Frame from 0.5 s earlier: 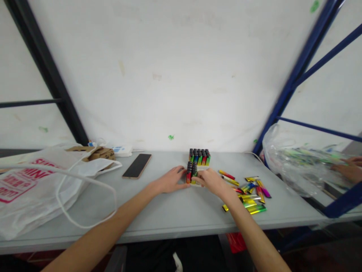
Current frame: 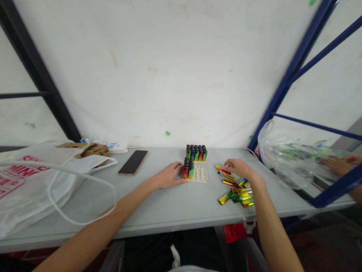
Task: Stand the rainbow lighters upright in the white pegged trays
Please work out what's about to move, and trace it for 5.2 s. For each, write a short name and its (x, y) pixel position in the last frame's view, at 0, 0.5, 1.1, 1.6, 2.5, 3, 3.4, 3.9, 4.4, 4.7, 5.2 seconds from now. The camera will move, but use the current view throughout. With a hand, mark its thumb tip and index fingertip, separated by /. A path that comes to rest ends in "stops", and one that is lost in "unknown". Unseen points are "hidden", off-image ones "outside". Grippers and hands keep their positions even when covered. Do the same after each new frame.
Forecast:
red and gold lighter: (223, 170) (220, 161) (213, 155) (206, 160) (197, 166) (197, 169) stops
gold lighter: (227, 175) (227, 175) hidden hidden hidden hidden (223, 175) (217, 158) (211, 155) stops
right hand: (223, 169)/(223, 168) (220, 162)/(221, 162) (213, 150)/(211, 152) unknown

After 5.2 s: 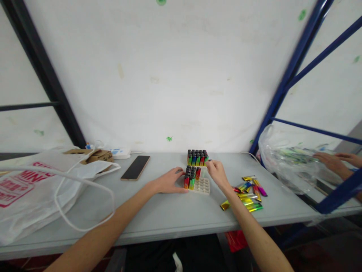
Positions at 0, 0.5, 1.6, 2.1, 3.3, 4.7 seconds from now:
gold lighter: (210, 162) (204, 166) (198, 177) (198, 177) (198, 177) hidden
red and gold lighter: (237, 190) (237, 190) (237, 190) (221, 168) (205, 166) (198, 176)
right hand: (206, 160)/(210, 170) (201, 164)/(204, 170) (227, 185)/(224, 182) (217, 164)/(215, 165) (200, 163)/(206, 173) (198, 181)/(204, 184)

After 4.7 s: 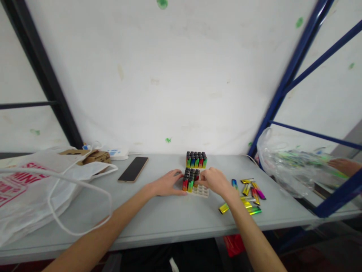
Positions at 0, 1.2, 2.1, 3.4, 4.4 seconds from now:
gold lighter: (247, 181) (247, 181) (241, 171) (214, 164) (208, 165)
green and gold lighter: (225, 208) (223, 189) stops
right hand: (197, 184)/(203, 187) (223, 183)/(228, 176) (240, 172)/(239, 170) (205, 160)/(211, 171) (206, 155)/(209, 170)

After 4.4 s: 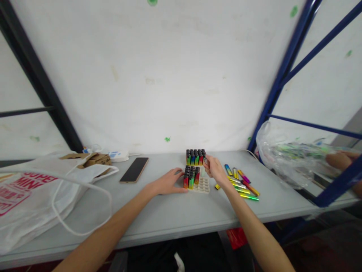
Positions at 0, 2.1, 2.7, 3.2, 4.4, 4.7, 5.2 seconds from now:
gold lighter: (206, 162) (197, 180) (197, 180) (197, 180) hidden hidden hidden
green and gold lighter: (218, 186) (217, 177) (208, 163) (205, 160) (197, 181) (196, 183) (196, 184)
right hand: (205, 152)/(209, 167) (221, 182)/(219, 178) (210, 156)/(208, 159) (202, 155)/(203, 163) (195, 175)/(201, 179) (196, 179)/(200, 177) (197, 178)/(202, 177)

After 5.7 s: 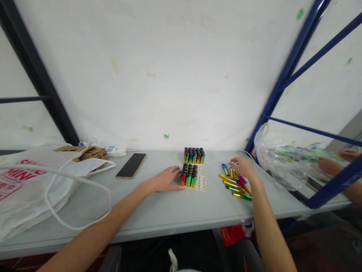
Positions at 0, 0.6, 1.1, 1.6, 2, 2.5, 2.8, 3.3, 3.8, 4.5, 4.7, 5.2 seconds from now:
blue and gold lighter: (225, 169) (223, 163) (218, 149) (206, 158) (198, 164) (197, 171) stops
gold lighter: (232, 173) (232, 173) (232, 173) (232, 173) (232, 173) (232, 173) (232, 173) (231, 166) (223, 167) (216, 152) (211, 157) (207, 160)
right hand: (230, 163)/(230, 163) (222, 164)/(224, 162) (214, 149)/(213, 153) unknown

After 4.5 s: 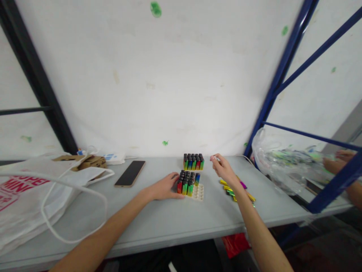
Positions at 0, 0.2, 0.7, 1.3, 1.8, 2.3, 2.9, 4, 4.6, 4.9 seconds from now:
gold lighter: (215, 158) (211, 163) (207, 166) (202, 175) (198, 182) stops
magenta and gold lighter: (243, 184) (243, 184) (243, 184) (243, 184) (243, 184) (240, 181) (238, 179) (209, 162) (209, 163) (200, 178)
right hand: (211, 158)/(212, 162) (204, 160)/(210, 172) (201, 165)/(206, 172) (198, 170)/(200, 174) (197, 179)/(200, 177) (214, 169)/(214, 169) (237, 179)/(236, 179) (202, 159)/(204, 167) (201, 160)/(205, 167) (197, 172)/(199, 176)

